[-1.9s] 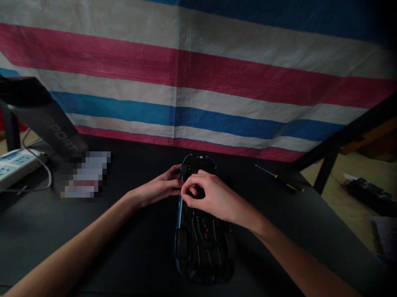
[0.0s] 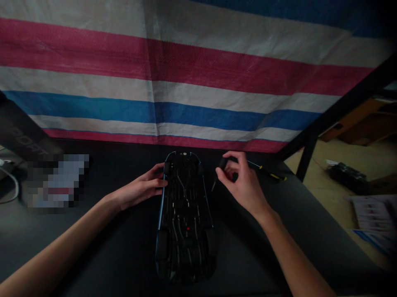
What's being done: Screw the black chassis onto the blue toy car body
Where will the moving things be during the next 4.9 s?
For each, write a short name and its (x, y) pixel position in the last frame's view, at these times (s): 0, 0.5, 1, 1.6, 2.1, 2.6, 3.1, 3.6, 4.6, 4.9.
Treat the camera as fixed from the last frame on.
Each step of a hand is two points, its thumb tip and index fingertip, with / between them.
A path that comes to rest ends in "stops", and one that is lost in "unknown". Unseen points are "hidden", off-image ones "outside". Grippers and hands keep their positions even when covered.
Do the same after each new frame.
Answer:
black-handled screwdriver: (220, 170) (223, 178) (223, 182) (223, 182) (225, 187) stops
right hand: (218, 173)/(221, 161) (218, 184)/(233, 171) (218, 188)/(230, 175) (218, 190)/(229, 178) (216, 186)/(220, 181) (225, 185)/(216, 175) (223, 183)/(218, 172) (225, 186)/(220, 179) (221, 187)/(215, 179) (221, 183)/(218, 178)

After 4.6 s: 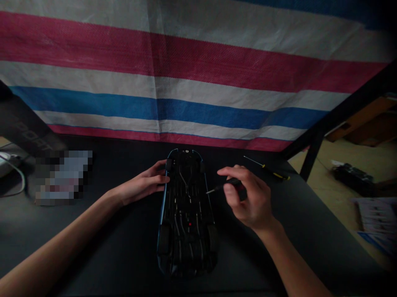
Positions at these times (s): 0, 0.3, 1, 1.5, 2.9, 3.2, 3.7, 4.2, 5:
black-handled screwdriver: (225, 185) (225, 183) (225, 184) (226, 185) (225, 183) (224, 183) (228, 187) (226, 180) (169, 170)
right hand: (223, 184)/(217, 177) (223, 181)/(220, 176) (223, 180)/(220, 176) (226, 182)/(220, 180) (226, 182)/(220, 175) (224, 185)/(216, 174) (223, 179)/(219, 176) (221, 179)/(216, 172) (156, 181)/(161, 183)

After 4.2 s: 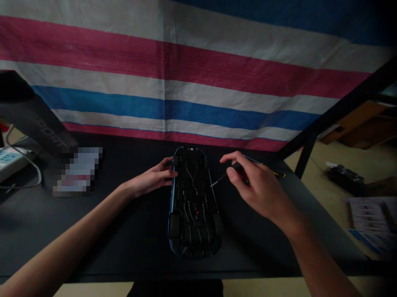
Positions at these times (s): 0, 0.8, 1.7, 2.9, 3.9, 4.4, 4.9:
black-handled screwdriver: (230, 172) (182, 161) (179, 165) (179, 166) (187, 169) (181, 172) (178, 178)
right hand: (225, 171)/(220, 165) (171, 170)/(174, 173) (172, 168)/(169, 167) (177, 171)/(169, 166) (179, 167)/(180, 171) (175, 176)/(167, 171) (174, 177)/(164, 173)

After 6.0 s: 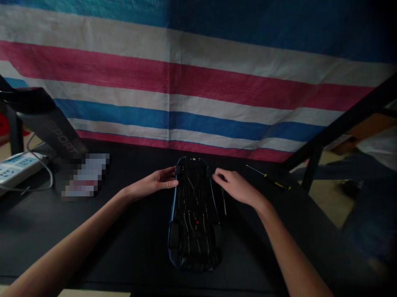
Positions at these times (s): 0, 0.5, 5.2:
black-handled screwdriver: (222, 185) (216, 186) (218, 196)
left hand: (178, 184)/(184, 169) (178, 183)/(184, 167) (168, 174)/(175, 173)
right hand: (212, 173)/(215, 179) (209, 186)/(212, 179) unknown

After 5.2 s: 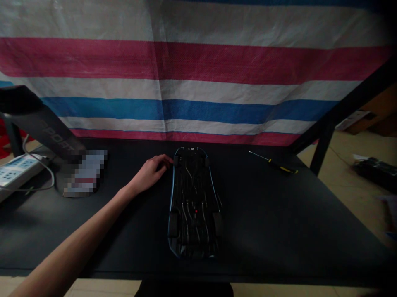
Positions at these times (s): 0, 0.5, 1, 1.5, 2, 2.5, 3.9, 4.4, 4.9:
black-handled screwdriver: (216, 185) (216, 185) (217, 183) (215, 179) (233, 166) (233, 169) (219, 161) stops
left hand: (166, 167)/(173, 165) (169, 168)/(174, 166) (168, 168)/(174, 166) (204, 184)/(209, 172) (213, 197)/(211, 170) (213, 197)/(211, 172) (214, 198)/(209, 175) (214, 198)/(210, 176) (213, 197)/(207, 180)

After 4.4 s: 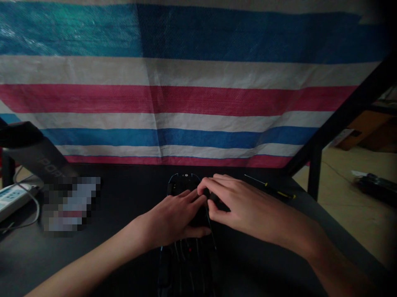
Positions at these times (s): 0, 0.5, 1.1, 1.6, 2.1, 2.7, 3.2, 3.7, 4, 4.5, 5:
black-handled screwdriver: (212, 198) (211, 195) (217, 196) (217, 198) (219, 197) (216, 194) (214, 193) (218, 192) (218, 191) (217, 198) (216, 197)
right hand: (208, 200)/(203, 199) (206, 202)/(204, 201) (212, 198)/(210, 199) (215, 206)/(209, 203) (213, 200)/(210, 196) (211, 200)/(204, 193) (206, 198)/(207, 199) (210, 198)/(211, 196) (211, 193)/(210, 194) (211, 199)/(208, 198) (210, 200)/(209, 201)

